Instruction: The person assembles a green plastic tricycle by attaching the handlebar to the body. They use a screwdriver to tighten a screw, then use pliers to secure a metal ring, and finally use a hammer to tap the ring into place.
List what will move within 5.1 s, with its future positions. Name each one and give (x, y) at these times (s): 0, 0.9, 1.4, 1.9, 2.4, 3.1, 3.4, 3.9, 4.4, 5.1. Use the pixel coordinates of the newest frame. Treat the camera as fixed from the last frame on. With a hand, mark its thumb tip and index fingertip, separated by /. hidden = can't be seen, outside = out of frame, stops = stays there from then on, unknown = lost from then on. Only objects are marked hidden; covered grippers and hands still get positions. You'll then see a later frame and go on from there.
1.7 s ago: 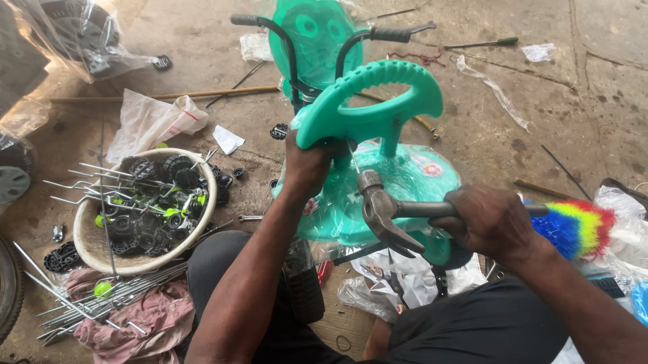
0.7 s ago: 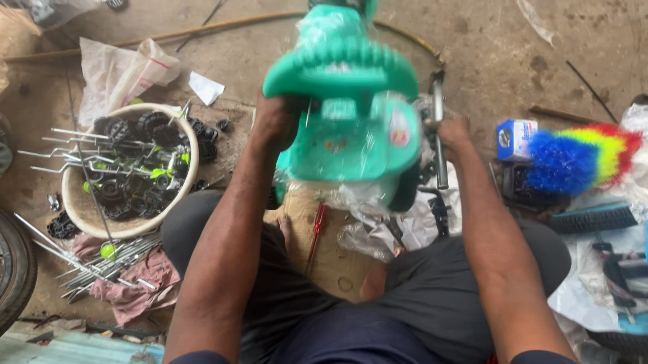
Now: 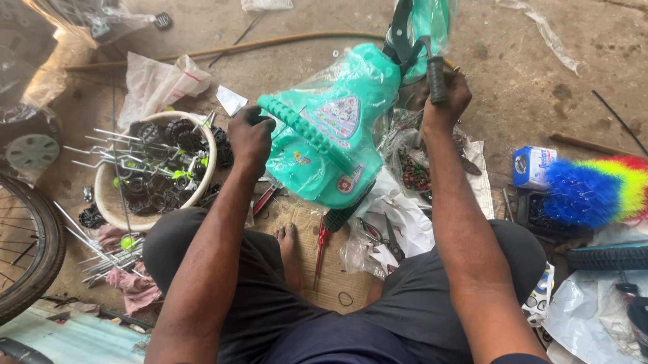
green plastic tricycle: (342, 113) (331, 103) (323, 107) (323, 100) stops
left hand: (269, 114)/(267, 106) (263, 99)/(254, 93) (243, 90)/(232, 91) (268, 68)/(235, 52) (380, 162)/(385, 158) (392, 165)/(391, 162) (407, 153)/(410, 153) (408, 146)/(406, 156) (398, 157)/(402, 160) (402, 156)/(400, 165)
right hand: (431, 68)/(433, 69) (484, 85)/(482, 79) (454, 79)/(455, 86) (491, 81)/(474, 87) (413, 167)/(408, 160) (416, 162)/(420, 150) (416, 157)/(418, 149) (414, 151)/(411, 145) (406, 162)/(407, 154) (406, 163)/(406, 158)

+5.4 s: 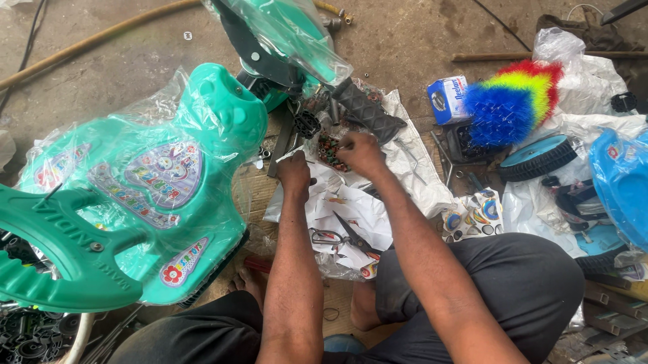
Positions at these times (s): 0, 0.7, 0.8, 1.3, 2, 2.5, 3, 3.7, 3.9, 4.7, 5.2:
left hand: (303, 151)/(308, 159) (328, 156)/(324, 148) (331, 157)/(323, 141) (320, 150)/(321, 151) (331, 157)/(339, 162) (325, 154)/(334, 160) (324, 160)/(334, 167) (310, 163)/(315, 165) (313, 162)/(317, 162) (301, 166)/(310, 161) (308, 167)/(311, 167)
right hand: (342, 153)/(344, 147) (341, 136)/(336, 136) (343, 135)/(338, 140) (332, 143)/(331, 147) (344, 149)/(347, 148) (339, 151)/(340, 149) (330, 162)/(331, 154) (337, 119)/(336, 114) (346, 87)/(346, 84) (336, 124)/(341, 122) (331, 119)/(336, 115)

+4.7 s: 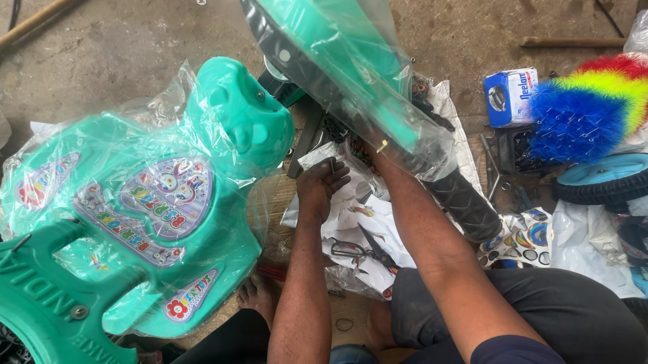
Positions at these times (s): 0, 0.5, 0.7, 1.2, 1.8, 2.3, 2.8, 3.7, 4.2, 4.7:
left hand: (324, 166)/(333, 160) (331, 168)/(334, 167) (331, 168)/(333, 166) (335, 171)/(336, 168) (315, 159)/(318, 157) (322, 161)/(324, 161) (323, 162)/(325, 162) (337, 163)/(339, 162) (326, 161)/(328, 160) (339, 215)/(342, 216)
right hand: (365, 114)/(371, 112) (360, 108)/(366, 103) (359, 109)/(365, 100) (369, 118)/(368, 104) (372, 116)/(371, 112) (376, 117)/(376, 115) (371, 118)/(374, 111) (375, 116)/(374, 111) (383, 127)/(372, 125) (384, 175)/(373, 162)

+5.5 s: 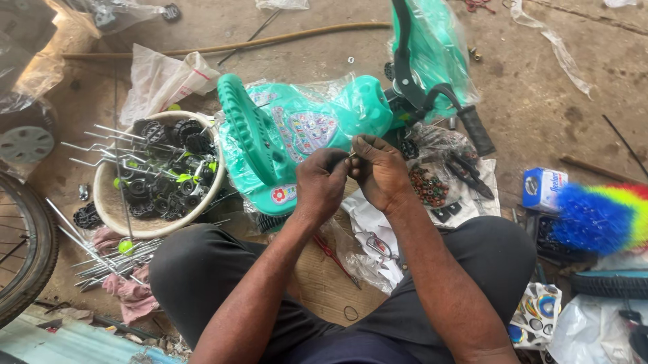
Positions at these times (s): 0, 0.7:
right hand: (362, 139)/(359, 139) (348, 139)/(346, 140)

